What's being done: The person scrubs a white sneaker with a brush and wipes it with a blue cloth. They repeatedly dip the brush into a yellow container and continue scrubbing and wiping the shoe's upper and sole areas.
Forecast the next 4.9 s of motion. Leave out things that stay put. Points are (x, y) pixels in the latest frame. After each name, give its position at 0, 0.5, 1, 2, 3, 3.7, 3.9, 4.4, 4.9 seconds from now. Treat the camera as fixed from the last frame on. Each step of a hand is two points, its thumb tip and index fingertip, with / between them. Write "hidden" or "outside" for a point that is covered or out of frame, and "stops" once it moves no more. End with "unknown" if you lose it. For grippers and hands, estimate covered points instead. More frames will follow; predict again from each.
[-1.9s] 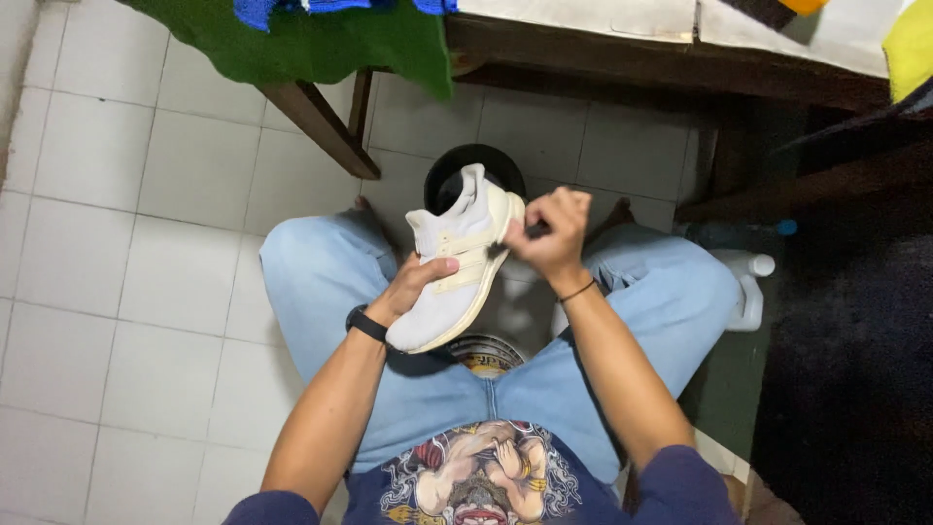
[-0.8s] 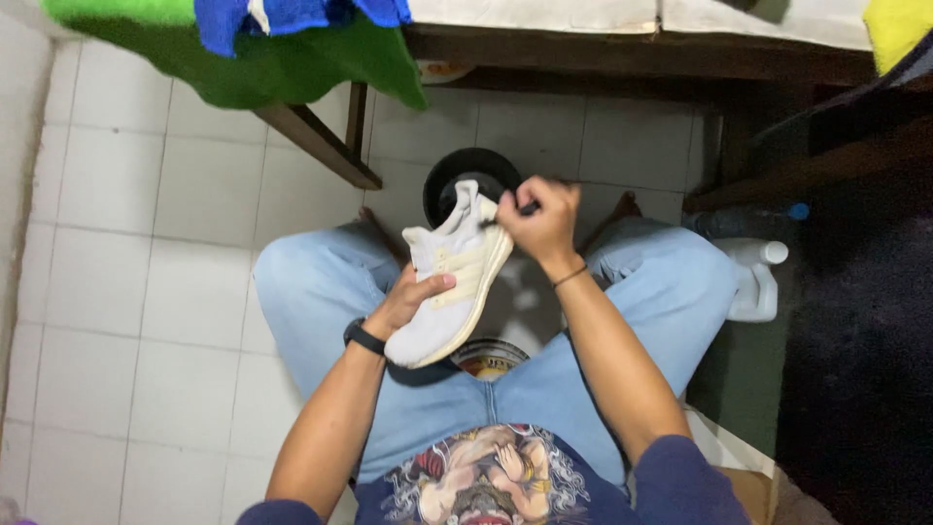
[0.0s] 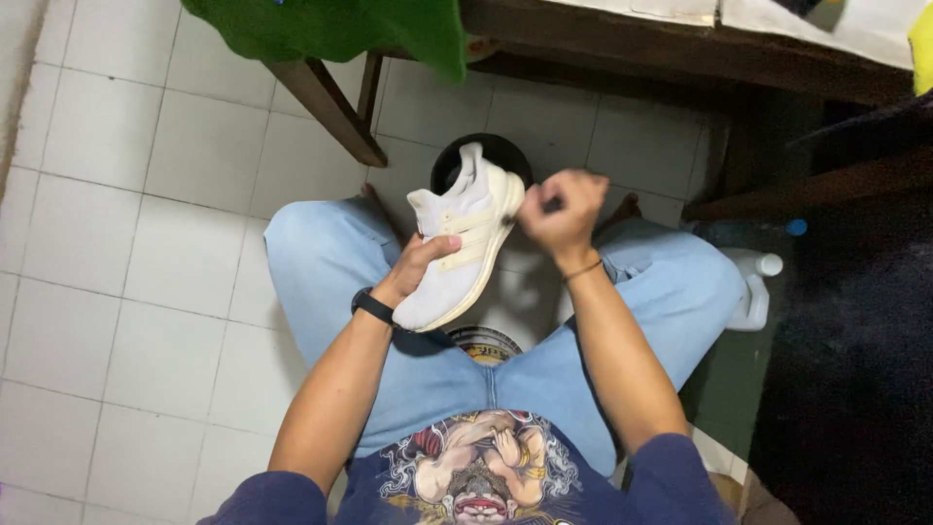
white sneaker: (462, 241) (461, 233) (450, 222) (443, 218) (443, 220) (459, 225) (468, 231) (473, 244) (467, 257)
small black brush: (542, 209) (530, 235) (517, 252) (484, 276) (488, 279) (513, 262) (539, 234) (549, 230) (550, 226)
left hand: (472, 237)/(469, 222) (473, 230)/(472, 220) (456, 211)/(455, 227) (445, 200)/(430, 211) (444, 194)/(434, 212) (464, 208)/(470, 216) (478, 223)/(483, 224) (474, 243)/(484, 225) (470, 257)/(476, 233)
right hand: (527, 196)/(546, 208) (511, 225)/(534, 234) (503, 242)/(523, 251) (497, 243)/(516, 262) (494, 245)/(512, 266) (513, 225)/(530, 247) (532, 217)/(547, 236) (557, 195)/(566, 222) (549, 190)/(566, 213)

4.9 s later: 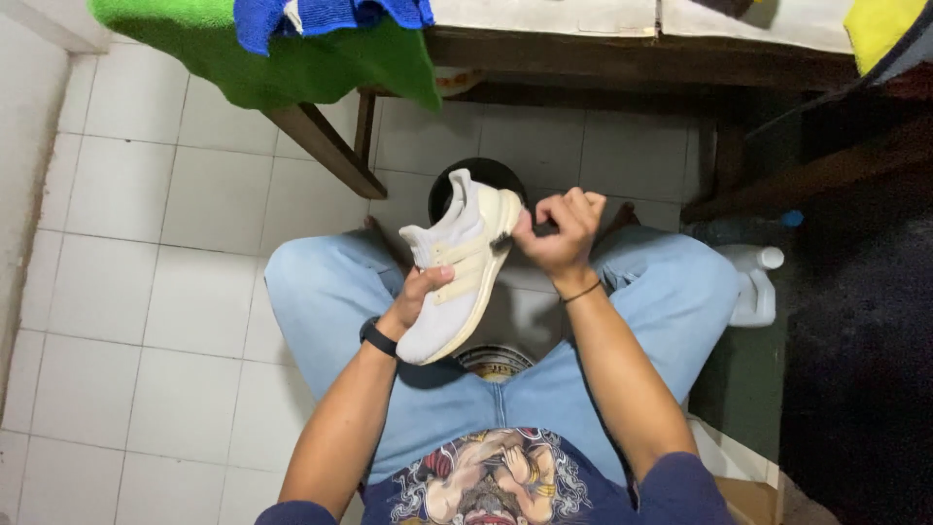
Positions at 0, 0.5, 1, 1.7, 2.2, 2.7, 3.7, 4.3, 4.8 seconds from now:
white sneaker: (459, 267) (464, 266) (467, 270) (469, 275) (467, 270) (462, 261) (455, 248) (447, 240) (435, 238)
small black brush: (536, 230) (551, 196) (553, 194) (550, 209) (544, 204) (549, 196) (528, 229) (487, 286) (476, 294)
left hand: (461, 267)/(466, 243) (474, 272)/(472, 244) (481, 274)/(476, 247) (479, 275)/(477, 251) (477, 278)/(475, 256) (472, 267)/(467, 243) (459, 243)/(457, 229) (450, 230)/(451, 242) (427, 220)/(433, 237)
right hand: (533, 195)/(551, 216) (537, 191)/(555, 204) (543, 185)/(559, 197) (541, 185)/(558, 198) (527, 193)/(545, 206) (534, 189)/(547, 206) (506, 221)/(525, 234) (472, 261)/(500, 272) (478, 260)/(497, 276)

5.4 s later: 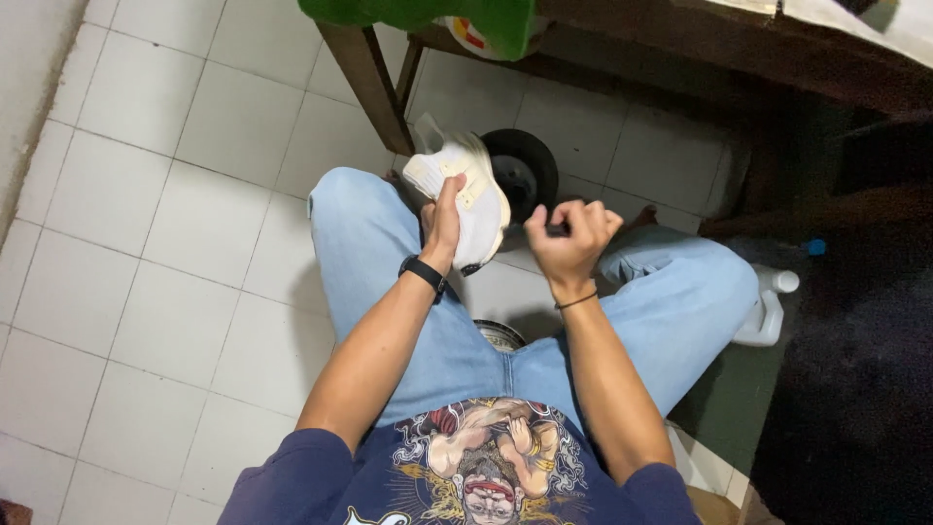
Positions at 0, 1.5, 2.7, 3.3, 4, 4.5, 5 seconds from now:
white sneaker: (469, 194) (495, 233) (493, 242) (497, 239) (491, 228) (450, 209) (440, 181)
small black brush: (522, 242) (592, 192) (578, 202) (594, 188) (595, 192) (612, 140) outside
left hand: (472, 172)/(465, 195) (497, 230)/(502, 233) (502, 240)/(502, 219) (507, 234)/(504, 211) (489, 224)/(498, 216) (432, 221)/(448, 187) (419, 202)/(449, 163)
right hand: (534, 217)/(548, 236) (583, 175)/(597, 195) (575, 180)/(590, 195) (581, 176)/(594, 189) (588, 174)/(598, 192) (615, 150)/(624, 141) outside

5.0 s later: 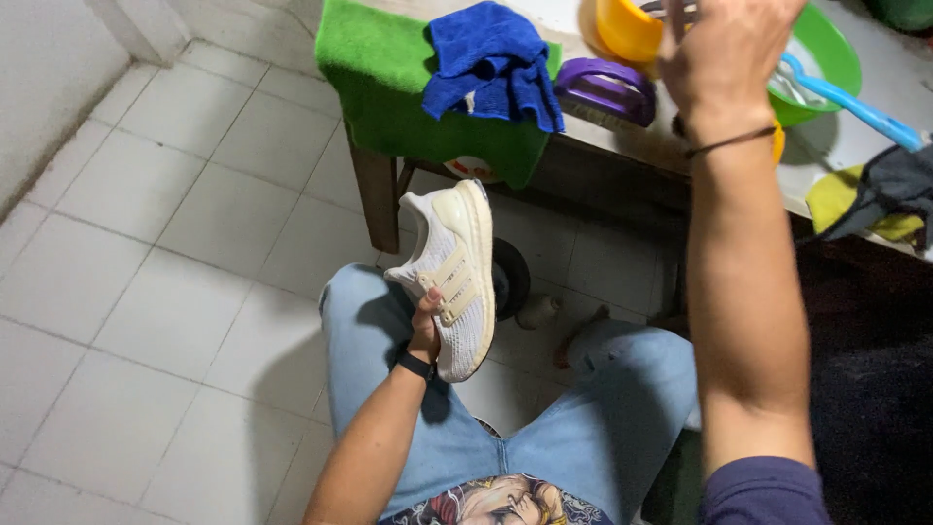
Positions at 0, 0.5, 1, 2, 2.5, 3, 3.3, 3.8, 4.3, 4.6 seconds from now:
white sneaker: (453, 276) (446, 278) (497, 320) (503, 306) (505, 302) (493, 303) (457, 269) (443, 266) (520, 315) (525, 305)
blue cloth: (491, 67) (548, 96) (530, 234) (545, 307) (546, 254) (555, 257) (514, 347) (500, 357) (575, 260) (586, 272)
left hand: (438, 292)/(459, 261) (432, 293)/(449, 270) (514, 325)/(508, 298) (505, 320)/(495, 300) (513, 311)/(499, 284) (492, 311)/(474, 277) (463, 286)/(435, 266) (442, 268)/(424, 254) (528, 336)/(506, 274) (522, 351)/(512, 275)
right hand: outside/(688, 0) (598, 127)/(592, 115) (560, 214)/(564, 214) (539, 314)/(549, 298) (556, 263)/(555, 250) (560, 238)/(571, 236) (518, 335)/(518, 334) (502, 347)/(507, 354) (581, 239)/(587, 243) (585, 261)/(575, 246)

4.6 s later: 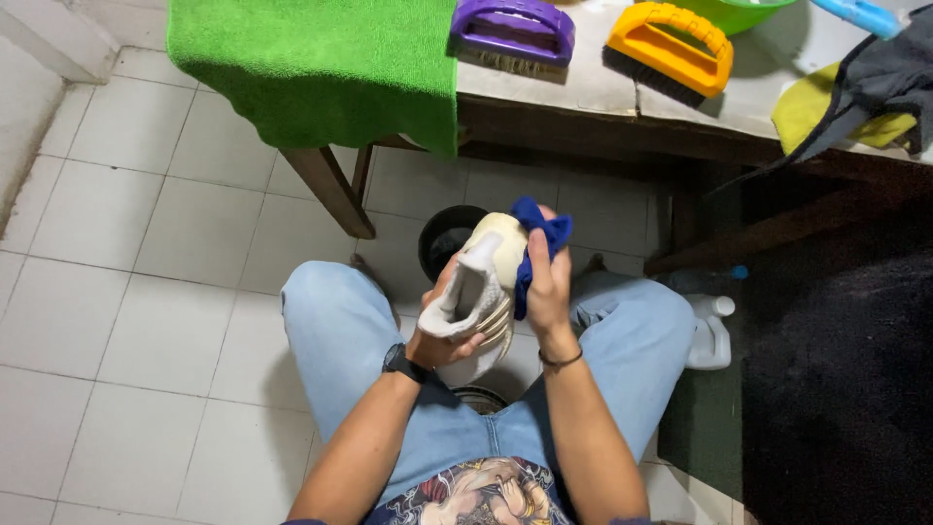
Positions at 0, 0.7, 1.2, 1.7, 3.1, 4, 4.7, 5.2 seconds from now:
white sneaker: (478, 289) (402, 241) (364, 201) (419, 200) (459, 281) (473, 280) (477, 289) (469, 278)
small black brush: hidden outside outside outside (543, 261) (521, 284) (528, 263) (529, 271)
blue cloth: (539, 242) (444, 223) (374, 91) stops
left hand: (481, 338)/(461, 258) (458, 283)/(391, 229) (424, 227)/(339, 174) (465, 229)/(400, 162) (490, 315)/(466, 272) (497, 326)/(478, 264) (501, 323)/(486, 277) (504, 317)/(476, 267)
right hand: (529, 233)/(520, 217) (440, 187)/(451, 226) outside outside (527, 249)/(553, 263) (493, 277)/(522, 280) (509, 253)/(530, 260) (512, 259)/(533, 268)

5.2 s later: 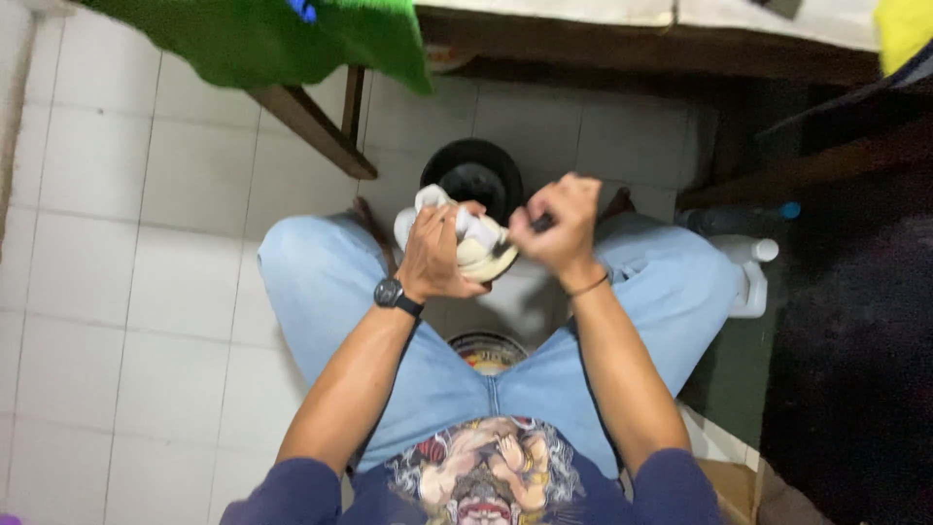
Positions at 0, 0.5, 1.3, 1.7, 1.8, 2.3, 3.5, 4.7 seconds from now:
small black brush: (532, 229) (524, 235) (527, 225) (543, 216) (522, 236) (547, 216) (532, 234) (549, 222)
left hand: (503, 281)/(471, 225) (509, 276)/(469, 217) (508, 269)/(471, 219) (507, 264)/(467, 212) (505, 266)/(469, 218) (510, 262)/(464, 212) (505, 269)/(474, 212) (504, 268)/(466, 211)
right hand: (514, 213)/(538, 223) (515, 216)/(535, 230) (515, 210)/(536, 221) (537, 203)/(556, 212) (511, 221)/(532, 231) (538, 204)/(558, 213) (523, 220)/(537, 227) (538, 207)/(556, 222)

